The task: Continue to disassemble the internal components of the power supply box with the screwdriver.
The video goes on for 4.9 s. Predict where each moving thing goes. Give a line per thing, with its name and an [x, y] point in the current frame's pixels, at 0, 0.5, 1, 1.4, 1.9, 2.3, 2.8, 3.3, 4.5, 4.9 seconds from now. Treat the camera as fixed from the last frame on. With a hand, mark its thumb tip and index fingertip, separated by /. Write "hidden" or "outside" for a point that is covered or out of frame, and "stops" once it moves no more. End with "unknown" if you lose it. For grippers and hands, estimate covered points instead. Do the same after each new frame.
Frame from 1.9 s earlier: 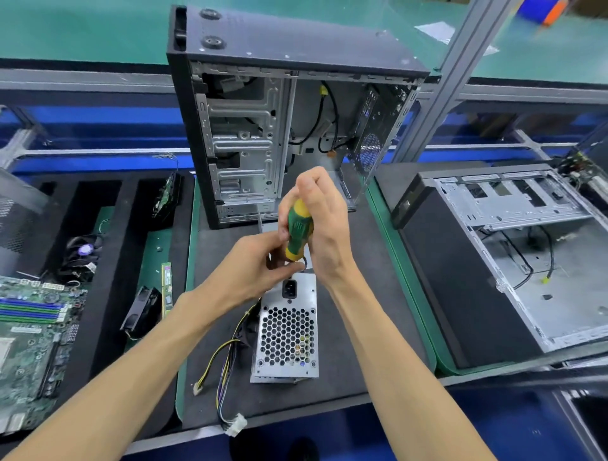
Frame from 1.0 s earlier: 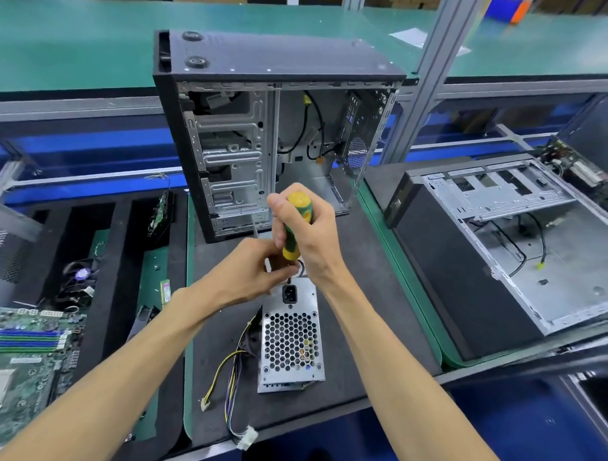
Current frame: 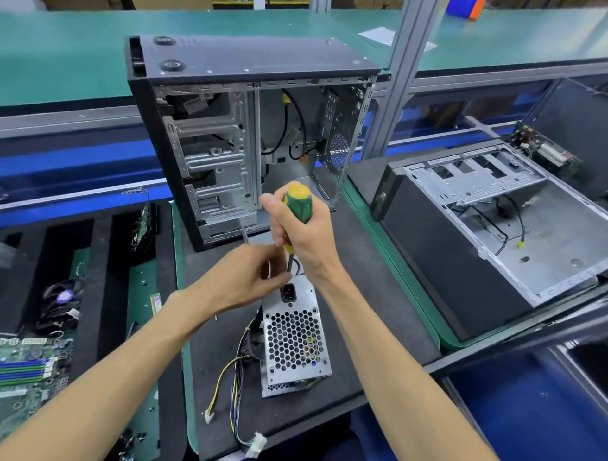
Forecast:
green and yellow screwdriver: [295, 223] [285, 222] [328, 218] [334, 234] [321, 250] [325, 254] [331, 253] [329, 254] [289, 276] [268, 265]
left hand: [290, 273]/[284, 271] [295, 269]/[291, 268] [288, 272]/[282, 269] [218, 295]/[220, 299] [234, 299]/[238, 301] [267, 279]/[275, 272] [291, 314]/[292, 291] [289, 314]/[290, 291] [288, 298]/[288, 303] [285, 295]/[287, 293]
right hand: [263, 199]/[276, 215] [252, 201]/[268, 217] [316, 184]/[326, 216] [329, 199]/[343, 229] [311, 223]/[324, 243] [312, 233]/[323, 246] [319, 232]/[332, 248] [319, 234]/[330, 248] [272, 231]/[281, 269] [250, 222]/[256, 245]

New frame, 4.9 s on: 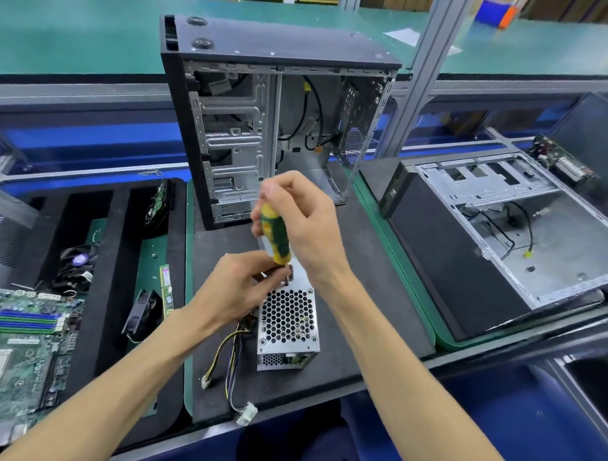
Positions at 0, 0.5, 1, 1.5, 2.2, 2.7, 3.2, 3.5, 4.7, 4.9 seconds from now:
green and yellow screwdriver: [275, 235] [295, 233] [296, 237] [298, 232] [297, 229] [320, 226] [365, 227] [290, 259] [367, 296] [386, 299]
metal power supply box with cables: [287, 314] [287, 315] [292, 315] [291, 314] [290, 314] [291, 313] [289, 310] [288, 312] [317, 323] [316, 323]
black power supply fan: [255, 314] [255, 314] [255, 314] [255, 314] [255, 314] [255, 314] [255, 314] [255, 314] [340, 315] [340, 314]
left hand: [289, 269]/[291, 270] [303, 266]/[286, 266] [303, 268]/[294, 269] [301, 269]/[288, 271] [305, 269]/[286, 268] [296, 285]/[294, 279] [264, 248]/[269, 247] [223, 284]/[224, 282] [347, 282]/[332, 270] [334, 302]/[336, 283]
right hand: [263, 193]/[266, 215] [268, 187]/[284, 212] [262, 193]/[283, 215] [265, 196]/[281, 202] [263, 202]/[279, 211] [296, 195]/[311, 216] [377, 183]/[382, 204] [254, 272]/[296, 268] [345, 287]/[356, 302] [362, 267]/[365, 285]

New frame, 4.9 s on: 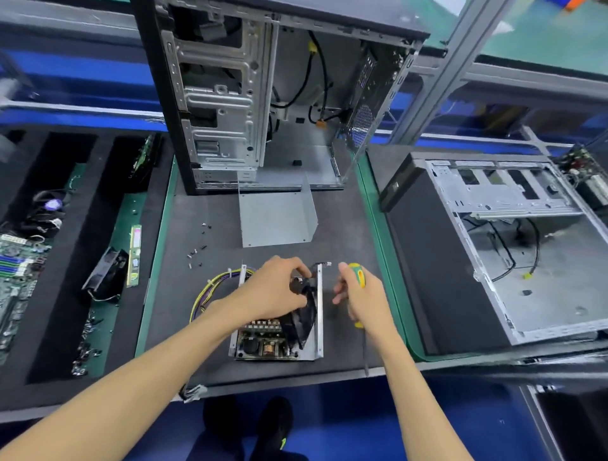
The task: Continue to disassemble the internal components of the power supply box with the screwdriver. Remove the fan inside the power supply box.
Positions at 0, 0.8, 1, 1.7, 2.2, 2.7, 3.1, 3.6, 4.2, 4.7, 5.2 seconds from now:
green and yellow screwdriver: [359, 302] [359, 246] [361, 219] [315, 246] [310, 257] [310, 261] [308, 255] [316, 255] [312, 253] [316, 251] [320, 248]
black power supply fan: [301, 314] [275, 232] [279, 229] stops
left hand: [303, 297]/[309, 276] [282, 228]/[271, 208] [292, 252]/[296, 245] [293, 302]/[293, 290] [299, 272]/[299, 266] [312, 287]/[309, 273] [313, 257]/[324, 241] [315, 259]/[330, 247] [328, 250]/[321, 234] [309, 235]/[313, 229] [334, 233]/[303, 228]
right hand: [341, 264]/[340, 284] [358, 200]/[353, 238] [378, 185]/[360, 209] [316, 220]/[309, 239] [301, 232]/[303, 255] [315, 217]/[305, 253] [314, 217]/[291, 233] [296, 265]/[303, 260] [297, 261]/[303, 253] [276, 273]/[288, 258] [287, 266]/[294, 247]

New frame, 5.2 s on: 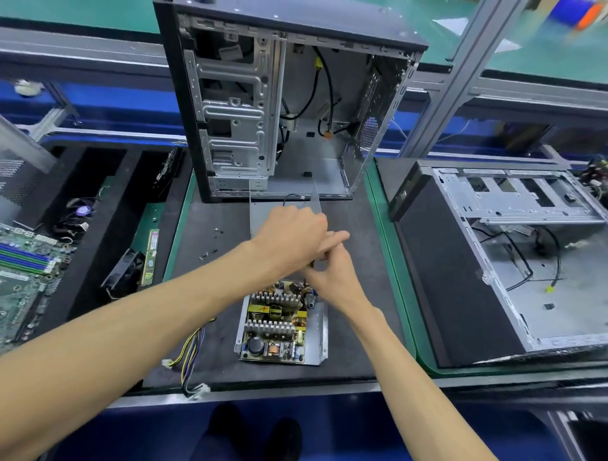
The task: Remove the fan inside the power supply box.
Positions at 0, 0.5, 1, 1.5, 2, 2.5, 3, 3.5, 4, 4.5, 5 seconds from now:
green and yellow screwdriver: [324, 248] [329, 246] [316, 255] [364, 244] [336, 272] [326, 279] [328, 273] [327, 274] stops
left hand: [337, 232]/[307, 228] [336, 253]/[338, 236] [338, 223]/[308, 225] [305, 234]/[305, 239] [297, 283]/[310, 285] stops
right hand: [291, 264]/[298, 244] [309, 256]/[317, 238] [288, 261]/[303, 254] [348, 249]/[349, 240] [320, 280]/[322, 272] [310, 284]/[321, 283] [312, 282]/[323, 281] [313, 283]/[323, 283] [315, 288]/[324, 286] stops

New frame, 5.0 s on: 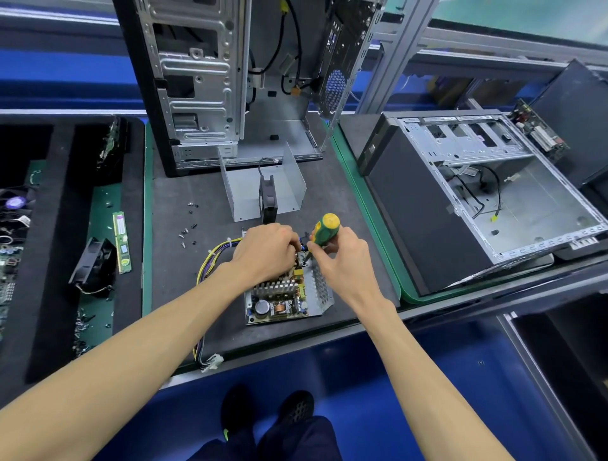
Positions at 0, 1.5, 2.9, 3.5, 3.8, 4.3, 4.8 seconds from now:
left hand: [287, 242]/[297, 246] [288, 241]/[298, 245] [317, 225]/[335, 214] [316, 224]/[335, 214] [319, 226]/[336, 214] [321, 226]/[337, 216] [330, 241]/[340, 221]

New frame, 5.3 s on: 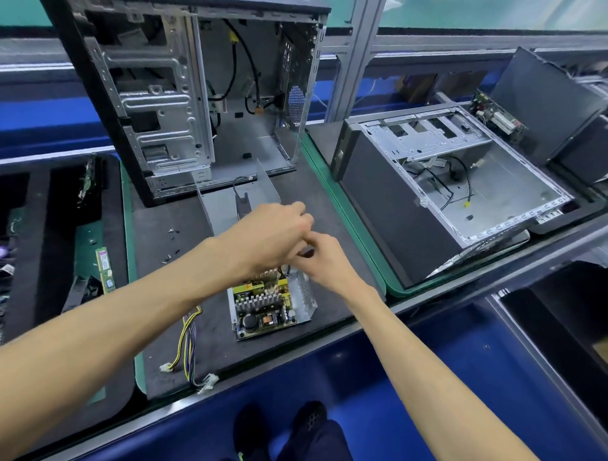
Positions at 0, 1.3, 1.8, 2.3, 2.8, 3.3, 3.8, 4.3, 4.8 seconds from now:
green and yellow screwdriver: hidden [302, 241] [290, 237] [298, 235] [293, 233] [297, 236] [289, 246] [294, 242] [292, 231]
left hand: [304, 237]/[298, 230] [303, 236]/[307, 223] [307, 207]/[279, 211] [300, 235]/[304, 223] [313, 225]/[281, 208] [306, 234]/[294, 219] [307, 228]/[280, 217] [287, 242]/[301, 230] [295, 235]/[294, 224]
right hand: [284, 257]/[295, 258] [280, 248]/[286, 242] [270, 245]/[283, 236] [284, 244]/[294, 243] [275, 246]/[280, 240] [283, 252]/[285, 242] [272, 254]/[276, 242] [283, 250]/[287, 236] [280, 251]/[285, 237]

